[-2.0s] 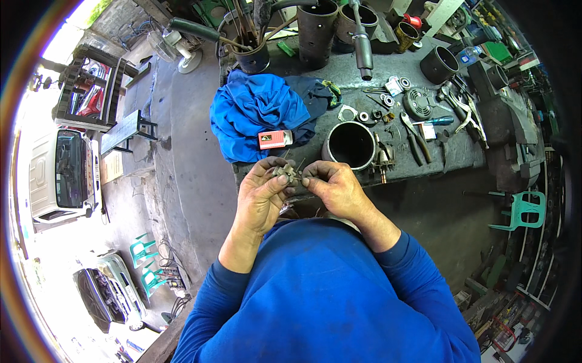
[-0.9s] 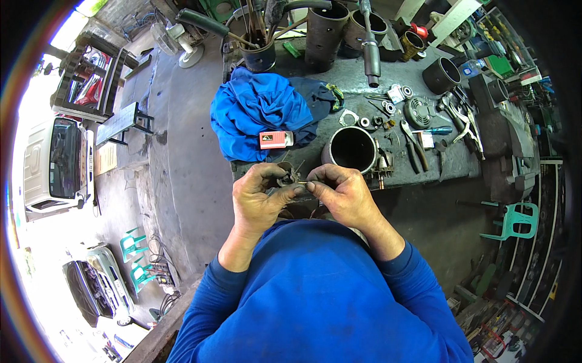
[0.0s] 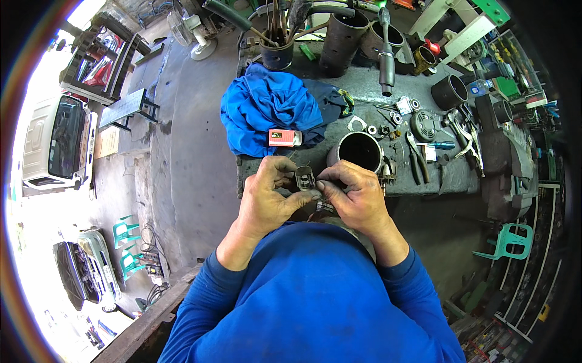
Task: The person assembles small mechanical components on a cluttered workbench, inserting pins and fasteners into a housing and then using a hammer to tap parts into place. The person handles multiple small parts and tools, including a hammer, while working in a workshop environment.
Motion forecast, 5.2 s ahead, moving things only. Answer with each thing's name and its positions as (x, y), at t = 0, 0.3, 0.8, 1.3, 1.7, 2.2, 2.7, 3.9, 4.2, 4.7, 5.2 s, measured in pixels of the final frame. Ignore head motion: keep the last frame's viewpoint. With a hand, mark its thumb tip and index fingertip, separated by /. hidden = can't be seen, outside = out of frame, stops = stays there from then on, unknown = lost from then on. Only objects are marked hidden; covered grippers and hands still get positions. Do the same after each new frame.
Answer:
small brush holder with wire leads: (305, 178) (299, 177) (303, 180) (306, 181) (305, 181) (306, 180) (298, 183) (302, 179) (303, 180) (303, 171) (287, 164)
left hand: (313, 194)/(289, 167) (310, 193)/(287, 166) (312, 199)/(297, 170) (317, 200)/(303, 177) (314, 199)/(301, 179) (316, 201)/(301, 178) (305, 196)/(289, 171) (309, 194)/(295, 168) (311, 199)/(296, 168) (314, 185)/(298, 163) (293, 174)/(283, 155)
right hand: (320, 185)/(323, 180) (320, 191)/(323, 185) (320, 188)/(323, 183) (321, 188)/(324, 183) (319, 187)/(321, 180) (320, 185)/(321, 180) (313, 183)/(315, 180) (317, 183)/(319, 177) (315, 181)/(314, 185) (318, 179)/(315, 176) (305, 175)/(303, 172)

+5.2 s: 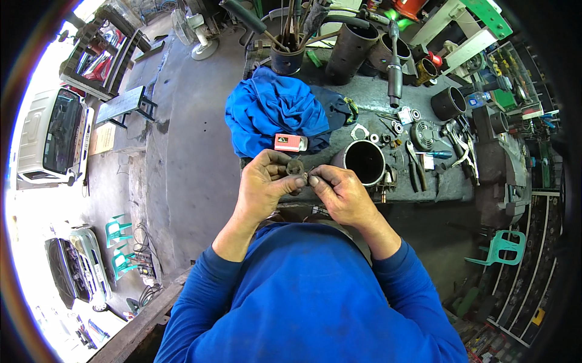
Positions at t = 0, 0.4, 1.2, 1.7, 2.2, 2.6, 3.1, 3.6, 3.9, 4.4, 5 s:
small brush holder with wire leads: (296, 169) (280, 169) (312, 168) (358, 165) (371, 172) (361, 163) (360, 156) (345, 157) (328, 162) (309, 171) (345, 162)
left hand: (302, 179)/(291, 160) (286, 183)/(278, 159) (314, 182)/(309, 159) (359, 179)/(346, 156) (369, 187)/(359, 162) (359, 179)/(346, 151) (353, 172)/(347, 144) (346, 169)/(338, 141) (333, 174)/(325, 153) (313, 182)/(304, 163) (334, 159)/(346, 162)
right hand: (313, 180)/(311, 178) (292, 180)/(291, 176) (320, 180)/(321, 170) (366, 178)/(365, 166) (381, 185)/(376, 168) (368, 178)/(364, 152) (367, 167)/(365, 150) (364, 167)/(360, 151) (348, 173)/(344, 156) (319, 179)/(315, 162) (350, 182)/(357, 160)

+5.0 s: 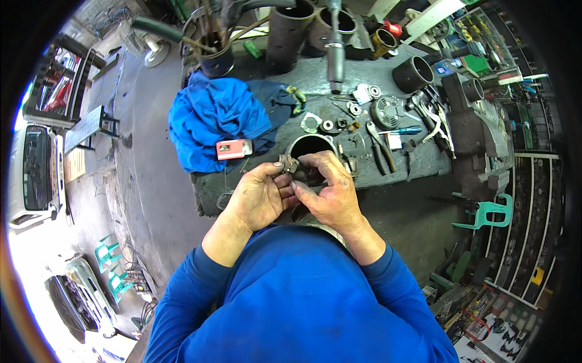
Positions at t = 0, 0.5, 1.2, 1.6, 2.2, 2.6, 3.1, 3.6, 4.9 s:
small brush holder with wire leads: (289, 164) (363, 150) (361, 144) (355, 144) (355, 145) (356, 146) (367, 143) stops
large soldering iron with black handle: (336, 42) (336, 42) (336, 42) (336, 42) (336, 42) (336, 42) (336, 42) (336, 36) (436, 45)
looped piece of solder wire: (225, 195) (225, 195) (225, 195) (225, 195) (225, 195) (225, 195) (225, 195) (225, 195) (258, 210)
left hand: (277, 163)/(292, 163) (342, 176)/(347, 175) (364, 190)/(355, 177) (367, 182)/(357, 168) (373, 186)/(361, 168) (353, 195)/(344, 173) (217, 198)/(202, 190) (225, 204)/(212, 198) (228, 212)/(236, 211)
right hand: (299, 184)/(302, 160) (368, 159)/(371, 148) (365, 152)/(368, 142) (360, 154)/(365, 142) (359, 153)/(361, 138) (363, 155)/(367, 139) (373, 108)/(360, 105) (341, 49)/(320, 62) (454, 59)/(457, 58)

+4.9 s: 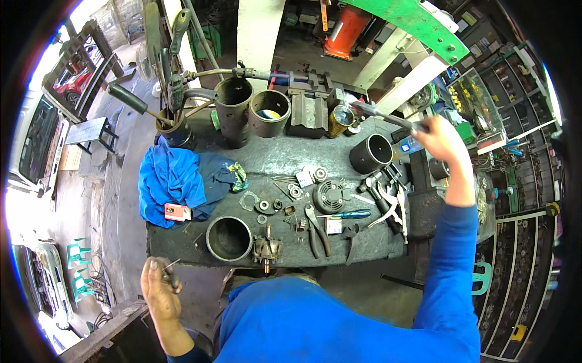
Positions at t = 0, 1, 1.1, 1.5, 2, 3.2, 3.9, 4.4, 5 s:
large soldering iron with black handle: (393, 120) (368, 208) (367, 196) (365, 178) (415, 210) (368, 240) (354, 234) (345, 228) (343, 234)
looped piece of solder wire: (169, 267) (301, 221) (304, 226) (314, 226) hidden (296, 209) (278, 237) (283, 238) (284, 229)
left hand: (151, 261)/(161, 262) (303, 224)/(299, 245) (307, 229)/(303, 250) (314, 231)/(313, 245) (347, 106)/(334, 104) (290, 211)/(287, 210) (284, 236)/(278, 232) (288, 234)/(281, 232) (289, 228)/(281, 226)
right hand: (414, 134)/(420, 131) (339, 249)/(343, 235) (330, 235)/(336, 218) (326, 216)/(335, 207) (391, 238)/(394, 238) (360, 273)/(362, 261) (376, 249)/(379, 235) (369, 241)/(370, 227) (365, 251)/(368, 238)

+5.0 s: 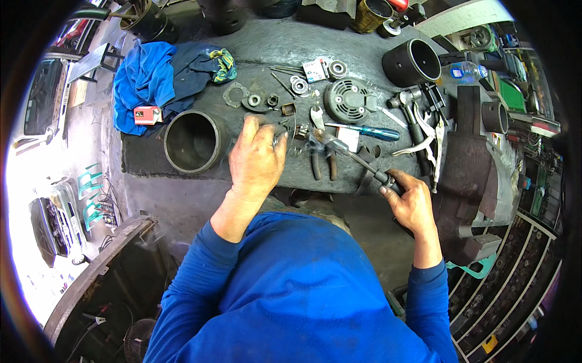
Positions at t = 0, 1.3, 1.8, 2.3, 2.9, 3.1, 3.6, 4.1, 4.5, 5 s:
looped piece of solder wire: (277, 139) (283, 137) (284, 136) stops
left hand: (284, 138)/(273, 133) (287, 137)/(277, 131) (286, 135)/(277, 130) (289, 136)/(280, 130) (293, 136)/(283, 129) (294, 137)/(284, 130) (295, 137)/(284, 130) (296, 136)/(285, 133) (297, 137)/(287, 134) (290, 137)/(280, 131)
right hand: (383, 191)/(390, 174) (386, 185)/(394, 166) (386, 186)/(394, 167) (386, 185)/(394, 167) (387, 186)/(395, 166) (387, 186)/(395, 166) (388, 186)/(397, 165) (393, 181)/(400, 158) stops

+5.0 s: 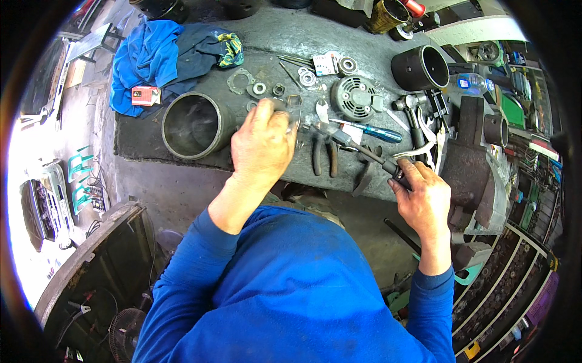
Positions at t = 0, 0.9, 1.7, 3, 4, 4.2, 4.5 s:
large soldering iron with black handle: (364, 151) (364, 156) (365, 149) (369, 143) (377, 170) (372, 174) (364, 175)
looped piece of solder wire: (291, 127) (266, 152) (260, 154) (262, 157) (288, 104) hidden hidden
left hand: (293, 129)/(284, 122) (276, 147)/(271, 140) (270, 148)/(264, 142) (270, 151)/(264, 145) (289, 134)/(294, 112) (292, 139)/(302, 112) (294, 137)/(298, 117)
right hand: (393, 185)/(402, 161) (394, 188)/(402, 167) (398, 181)/(403, 158) (405, 174)/(409, 148) (390, 203)/(404, 189) (384, 209)/(398, 196) (380, 209)/(392, 192)

